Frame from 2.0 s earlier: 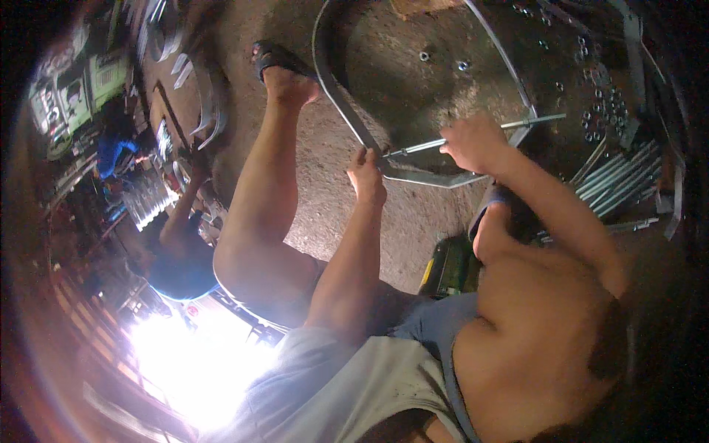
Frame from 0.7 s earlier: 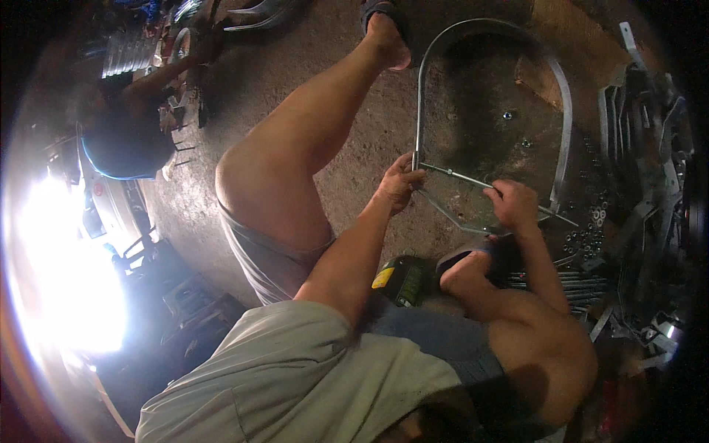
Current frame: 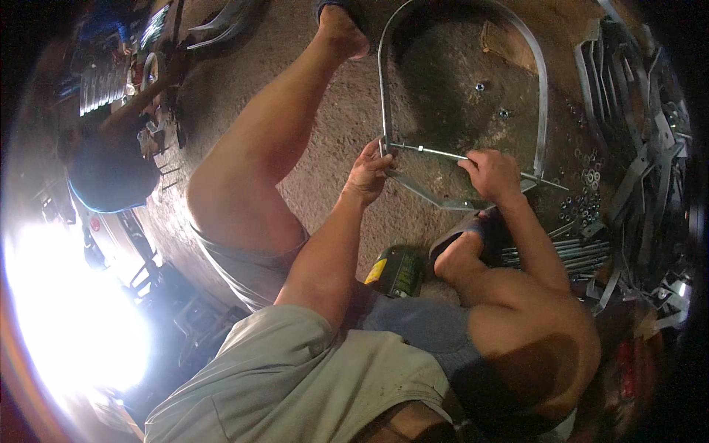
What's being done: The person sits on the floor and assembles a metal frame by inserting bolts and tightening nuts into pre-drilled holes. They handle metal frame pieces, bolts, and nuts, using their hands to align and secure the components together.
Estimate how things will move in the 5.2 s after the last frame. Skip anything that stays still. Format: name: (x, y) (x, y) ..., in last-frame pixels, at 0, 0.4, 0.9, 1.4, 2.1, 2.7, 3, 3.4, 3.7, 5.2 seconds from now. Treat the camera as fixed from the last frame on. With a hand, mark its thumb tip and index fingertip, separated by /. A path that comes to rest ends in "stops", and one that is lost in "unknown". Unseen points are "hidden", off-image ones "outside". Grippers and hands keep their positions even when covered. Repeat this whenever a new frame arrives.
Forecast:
U-shaped metal band: (476, 2) (509, 19) (382, 39) (386, 19) outside outside outside outside outside (521, 25)
angled flat metal bracket: (445, 205) (442, 205) (434, 205) (444, 208) (504, 186) (502, 209) (499, 214) (509, 218) (496, 202) (454, 193)
long threaded rod with nuts: (479, 162) (478, 164) (476, 157) (481, 155) (568, 141) (541, 120) (503, 124) (502, 137) (493, 111) (492, 147)
left hand: (392, 158)/(388, 139) (383, 145)/(390, 144) (365, 122)/(385, 134) (366, 121)/(388, 138) (413, 102)/(455, 113) (369, 87)/(422, 94) (377, 117)/(416, 125) (388, 136)/(415, 140) (381, 140)/(397, 146) (399, 95)/(401, 113)
right hand: (464, 161)/(475, 163) (462, 165)/(473, 166) (458, 159)/(467, 155) (464, 160)/(472, 155) (525, 133)/(528, 136) (490, 111)/(500, 110) (466, 130)/(483, 130) (458, 145)/(481, 144) (442, 137)/(458, 133) (433, 156)/(448, 153)

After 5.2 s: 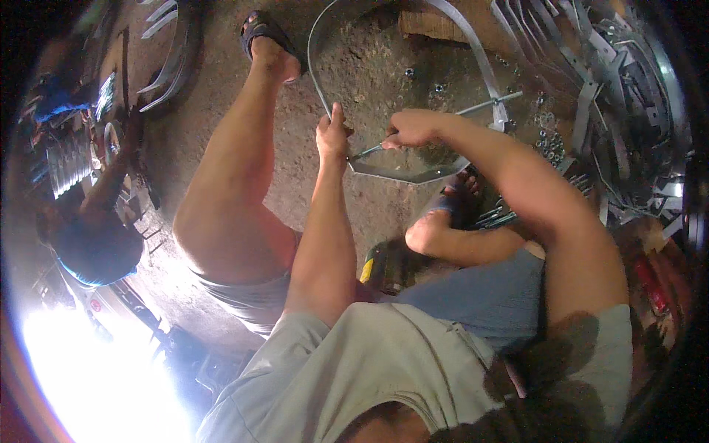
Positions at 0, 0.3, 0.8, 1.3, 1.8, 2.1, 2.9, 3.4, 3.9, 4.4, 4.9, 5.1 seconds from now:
U-shaped metal band: (432, 2) (451, 13) outside outside outside outside outside outside outside outside outside outside
long threaded rod with nuts: (436, 123) (423, 114) (421, 126) (403, 122) (403, 126) (401, 124) (384, 109) (390, 121) (411, 114) (407, 115) stops
left hand: (337, 104)/(345, 119) (337, 104)/(342, 123) (334, 108)/(338, 120) (310, 151)/(342, 141) (315, 160)/(352, 140) (375, 158)/(354, 140) (358, 182)/(339, 178) (323, 141)/(307, 143) (330, 145)/(319, 146) (332, 148)/(308, 146) (360, 166)/(344, 168) (354, 181)/(340, 173)
right hand: (383, 149)/(397, 143) (373, 153)/(383, 143) (367, 161)/(369, 153) (363, 160)/(380, 145) (359, 160)/(384, 140) (355, 146)/(383, 140) (342, 147)/(350, 131) (440, 43)/(448, 35) (468, 112)/(486, 96) (476, 127)/(489, 98) (489, 127)/(500, 109) (487, 127)/(489, 126)

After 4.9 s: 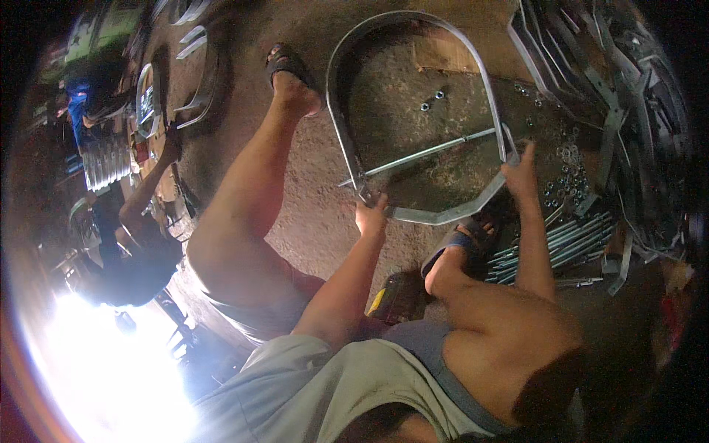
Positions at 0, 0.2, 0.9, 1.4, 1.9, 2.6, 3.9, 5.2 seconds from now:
angled flat metal bracket: (441, 217) (442, 218) (429, 234) (416, 220) (413, 211) (433, 220) (431, 220) (457, 218)
left hand: (384, 195)/(370, 196) (377, 209)/(365, 201) (344, 195)/(336, 190) (346, 196)/(333, 191) (351, 196)/(342, 191) (348, 186)/(332, 190) (440, 154)/(438, 142) (488, 145)/(490, 129)
right hand: (512, 161)/(524, 141) (508, 162)/(512, 160) (472, 170)/(479, 186) (476, 132)/(475, 153) (471, 117)/(478, 126) (484, 165)/(497, 157) (493, 158)/(514, 134) (485, 185)/(507, 161)

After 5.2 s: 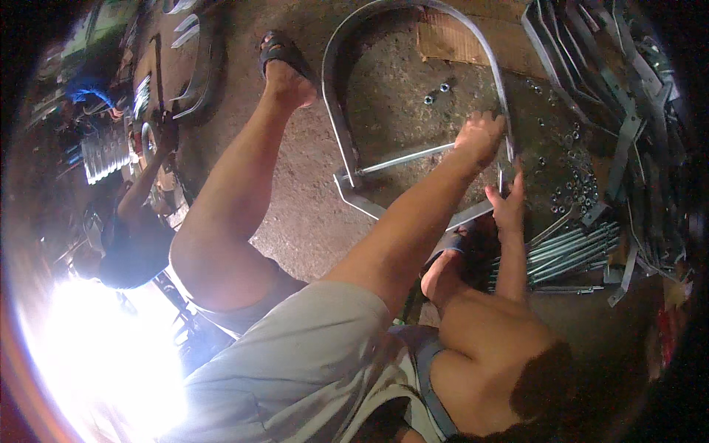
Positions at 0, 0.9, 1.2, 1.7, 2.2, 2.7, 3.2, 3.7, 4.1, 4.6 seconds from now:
U-shaped metal band: (399, 3) (416, 3) (421, 4) (423, 5) (334, 57) (331, 111) (419, 4) (428, 9) (420, 4) outside
angled flat metal bracket: (456, 219) (443, 226) (440, 227) (443, 224) (447, 220) (449, 217) (416, 221) (405, 220) (406, 218) (402, 215)
long threaded rod with nuts: (421, 154) (427, 167) (428, 168) (430, 170) (418, 170) (416, 171) (430, 169) (460, 169) hidden hidden
left hand: (492, 143)/(495, 126) (514, 152)/(492, 149) (506, 152)/(488, 151) (498, 149)/(484, 151) (488, 169)/(488, 152) (485, 172)/(496, 148) (490, 126)/(485, 134) (493, 131)/(481, 126) (492, 130)/(486, 125) (489, 127)/(483, 123)
right hand: (487, 186)/(512, 160) (491, 192)/(505, 172) (493, 190)/(507, 170) (491, 184)/(504, 166) (500, 181)/(508, 169) (501, 177)/(511, 161) (494, 179)/(511, 167) (481, 178)/(486, 173) (475, 178)/(486, 167) (478, 169)/(488, 161)

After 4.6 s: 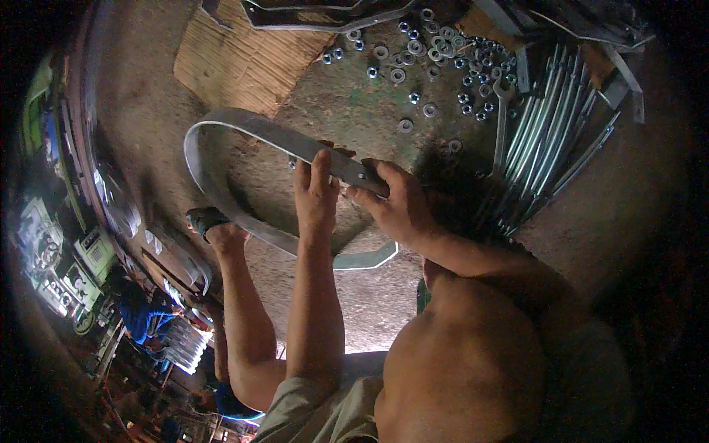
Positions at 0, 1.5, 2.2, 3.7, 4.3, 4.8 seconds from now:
U-shaped metal band: (208, 119) (215, 111) (277, 232) (204, 157) stops
angled flat metal bracket: (357, 260) (389, 235) (402, 216) (386, 240) stops
long threaded rod with nuts: hidden (334, 196) (345, 202) (330, 224) stops
left hand: (323, 152)/(325, 147) (352, 150)/(339, 138) (377, 158)/(373, 141) (317, 247)/(315, 249) (328, 252)/(328, 248) (331, 247)/(332, 244)
right hand: (351, 192)/(363, 167) (391, 137)/(387, 126) (406, 124)/(401, 114) (482, 107)/(478, 83) (464, 100)/(461, 85) (423, 110)/(419, 90)

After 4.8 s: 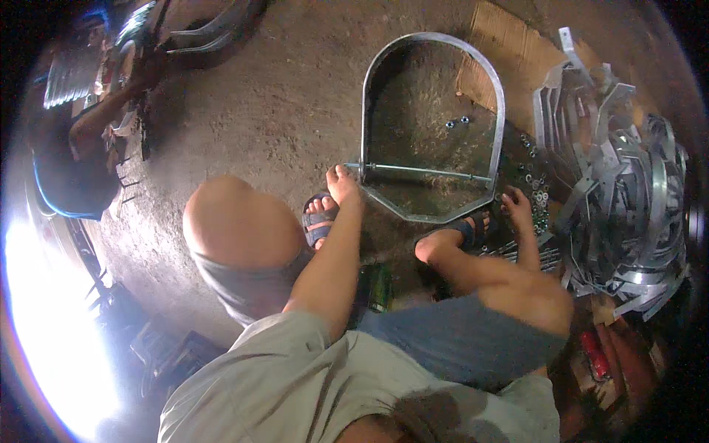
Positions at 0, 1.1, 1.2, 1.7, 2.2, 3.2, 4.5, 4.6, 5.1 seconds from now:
U-shaped metal band: (434, 37) (459, 42) (464, 44) (486, 56) (492, 60) stops
small steel nut: hidden hidden hidden hidden (507, 202) (493, 194) stops
left hand: (341, 169)/(340, 168) (332, 155)/(331, 161) (339, 155)/(327, 155) (465, 183)/(471, 166) (471, 180)/(473, 171) (457, 178)/(463, 168) (459, 181)/(463, 173) stops
right hand: (502, 196)/(506, 188) (485, 192)/(494, 187) (484, 192)/(494, 187) (483, 191)/(493, 187) (503, 204)/(510, 204) (488, 183)/(490, 182) (493, 195)/(495, 192) stops

